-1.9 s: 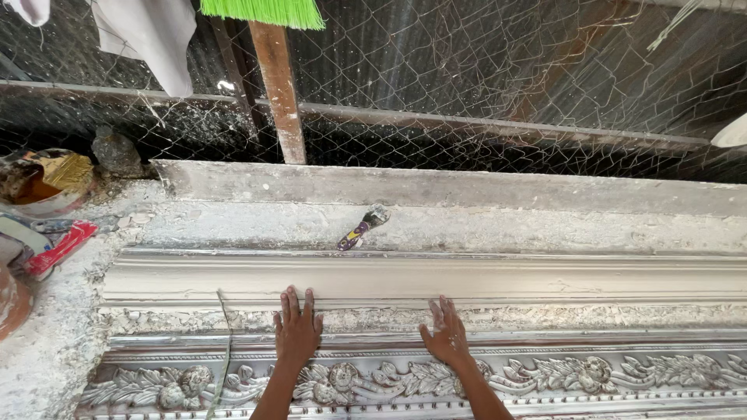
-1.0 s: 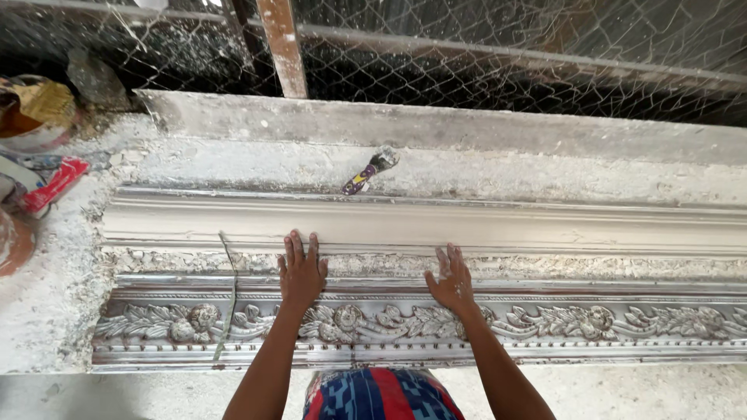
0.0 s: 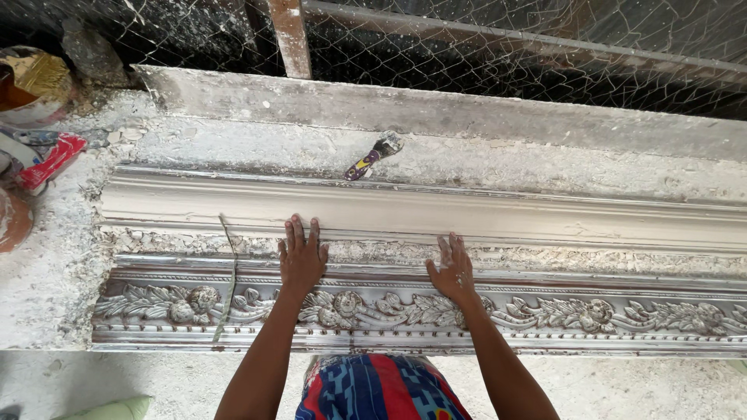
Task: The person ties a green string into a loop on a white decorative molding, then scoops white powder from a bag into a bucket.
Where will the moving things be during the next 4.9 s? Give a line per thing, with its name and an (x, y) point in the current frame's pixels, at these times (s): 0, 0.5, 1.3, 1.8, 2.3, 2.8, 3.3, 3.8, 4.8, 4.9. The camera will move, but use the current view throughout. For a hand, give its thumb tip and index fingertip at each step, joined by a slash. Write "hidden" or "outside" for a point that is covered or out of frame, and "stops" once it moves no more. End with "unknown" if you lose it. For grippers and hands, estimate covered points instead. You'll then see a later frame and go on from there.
green string: (233, 280) (233, 280) (270, 263) (353, 320) (366, 295) (294, 390) outside outside outside outside
left hand: (328, 240)/(316, 213) (317, 234)/(305, 213) (279, 246)/(285, 250) (371, 280)/(357, 284) (367, 302)/(358, 296) (306, 368)/(298, 375) outside outside outside outside
right hand: (425, 257)/(440, 229) (434, 251)/(441, 231) (395, 235)/(394, 231) (372, 263)/(371, 262) (371, 290)/(369, 287) (310, 341)/(313, 344) outside outside (215, 417)/(226, 412) outside/(221, 417)

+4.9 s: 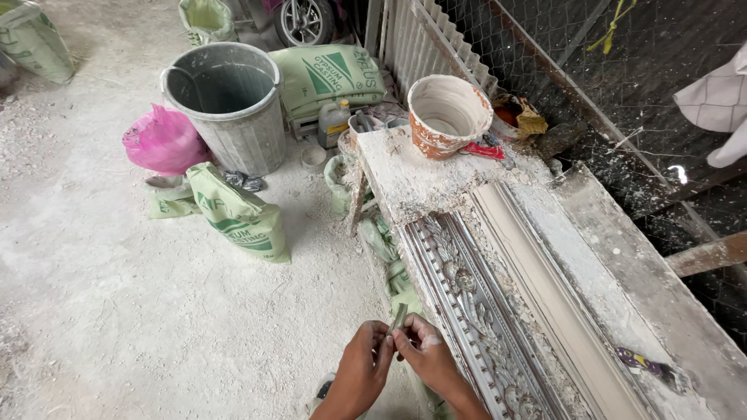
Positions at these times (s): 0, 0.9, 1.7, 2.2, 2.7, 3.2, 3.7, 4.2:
green string: (397, 323) (397, 327) (406, 339) (414, 315) (424, 308) (406, 310) (412, 287) (441, 309)
left hand: (391, 341)/(385, 336) (391, 326)/(388, 328) (403, 315)/(398, 314) (316, 283)/(325, 290) (409, 302)/(407, 294) (410, 292)/(408, 280) (416, 294)/(405, 284) (441, 312)/(441, 305)
right hand: (395, 333)/(395, 338) (398, 327)/(395, 330) (408, 317)/(414, 313) (506, 304)/(496, 307) (427, 299)/(428, 303) (417, 294)/(415, 291) (421, 295)/(421, 292) (441, 301)/(437, 303)

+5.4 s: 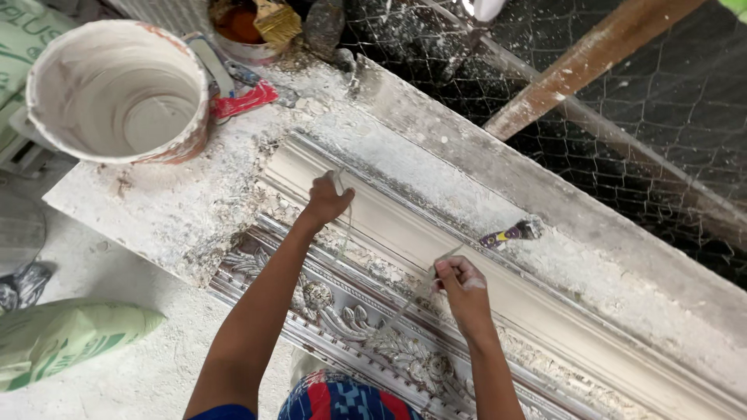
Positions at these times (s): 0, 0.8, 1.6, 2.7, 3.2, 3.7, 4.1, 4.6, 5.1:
green string: (418, 292) (393, 279) (412, 254) (409, 249) (410, 250) (414, 250) (412, 258) (348, 347) (330, 230)
green string: (347, 210) (341, 173) stops
green string: hidden hidden hidden hidden hidden hidden hidden (433, 260) (390, 225)
left hand: (351, 190)/(332, 170) (399, 262)/(402, 252) (404, 260)/(404, 253) (402, 261)/(401, 260) (403, 252)/(404, 245) (410, 251)/(410, 243) (414, 251)/(410, 242) (376, 354)/(369, 356) (349, 236)/(354, 235)
right hand: (441, 262)/(437, 265) (407, 261)/(405, 263) (409, 261)/(411, 263) (407, 262)/(405, 261) (409, 255)/(409, 252) (415, 253)/(415, 251) (416, 260)/(416, 257) (452, 240)/(449, 239) (402, 213)/(397, 223)

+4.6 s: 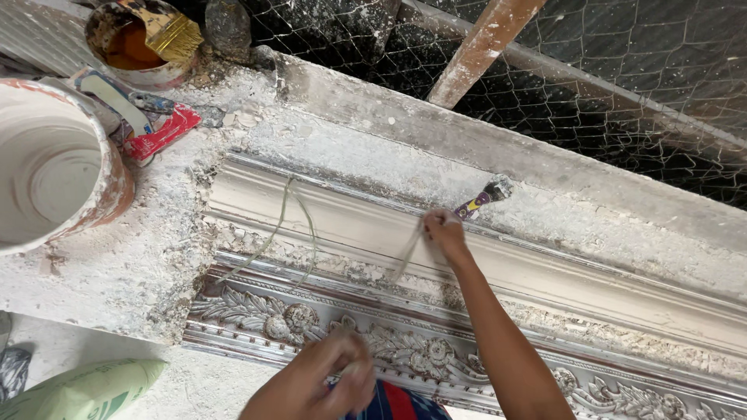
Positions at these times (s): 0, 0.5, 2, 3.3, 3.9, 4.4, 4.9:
green string: (336, 376) (285, 262) (384, 250) (417, 250) (415, 242) (410, 260) (404, 280)
green string: (410, 247) (351, 231) stops
left hand: (366, 375)/(360, 378) (307, 262)/(312, 260) (381, 258)/(384, 266) (388, 267)/(388, 267) (399, 288)/(391, 286) (413, 321)/(428, 298) (398, 266)/(403, 273)
right hand: (426, 218)/(424, 218) (367, 209)/(365, 219) (395, 244)/(373, 242) (398, 272)/(382, 266) (406, 258)/(394, 253) (414, 314)/(406, 314) (414, 272)/(415, 268)

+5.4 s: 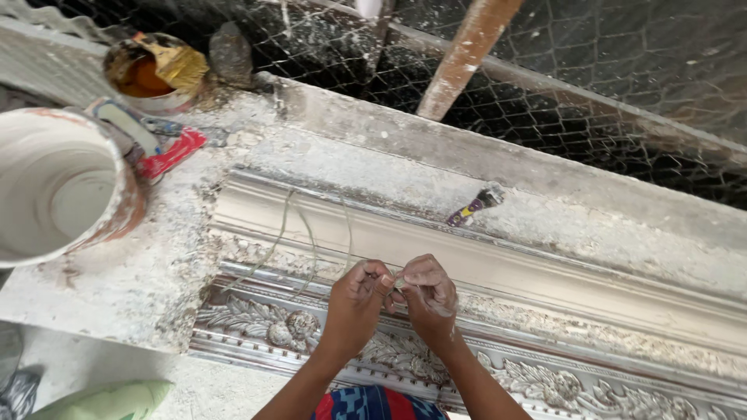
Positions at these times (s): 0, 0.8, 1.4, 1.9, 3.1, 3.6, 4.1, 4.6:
green string: (397, 282) (421, 315) (454, 324) (463, 309) (458, 294) (476, 301) (491, 300) (482, 293)
left hand: (391, 276)/(392, 275) (408, 305)/(412, 299) (432, 297)/(433, 293) (447, 295)/(441, 295) (434, 293)/(439, 298) (452, 304)/(464, 304) (444, 291)/(458, 300) (455, 292)/(447, 294)
right hand: (401, 282)/(409, 278) (415, 289)/(413, 284) (438, 295)/(437, 289) (451, 286)/(449, 282) (456, 270)/(448, 280) (469, 262)/(466, 265) (481, 262)/(481, 267) (475, 274)/(476, 274)

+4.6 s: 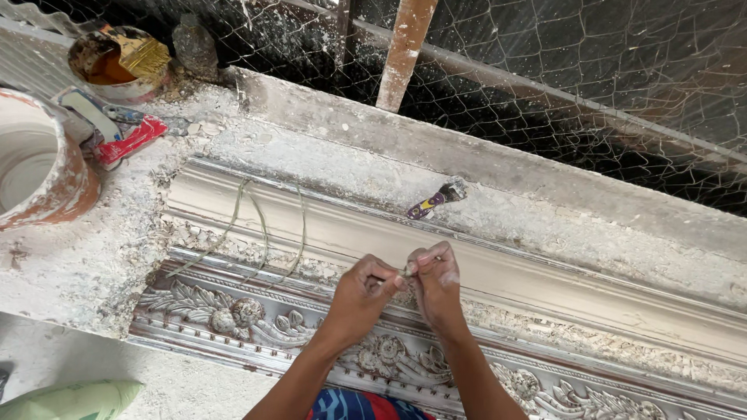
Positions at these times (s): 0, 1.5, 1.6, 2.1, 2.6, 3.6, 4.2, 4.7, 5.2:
green string: (407, 271) (370, 247) (376, 246) stops
green string: (303, 237) (303, 237) (304, 228) (338, 245) (366, 304) (355, 271) (389, 267) (374, 269) hidden
left hand: (400, 279)/(393, 281) (338, 255)/(337, 257) (318, 252)/(310, 247) (332, 279)/(333, 267) (359, 295)/(378, 281) (350, 278)/(350, 254) (361, 279)/(365, 280) (372, 295)/(367, 289) (386, 333)/(393, 326)
right hand: (422, 261)/(425, 262) (388, 231)/(387, 236) (392, 226)/(394, 227) (369, 245)/(367, 239) (391, 239)/(380, 249) (365, 264)/(361, 264) (369, 279)/(356, 269) (374, 269)/(366, 267) (391, 317)/(384, 317)

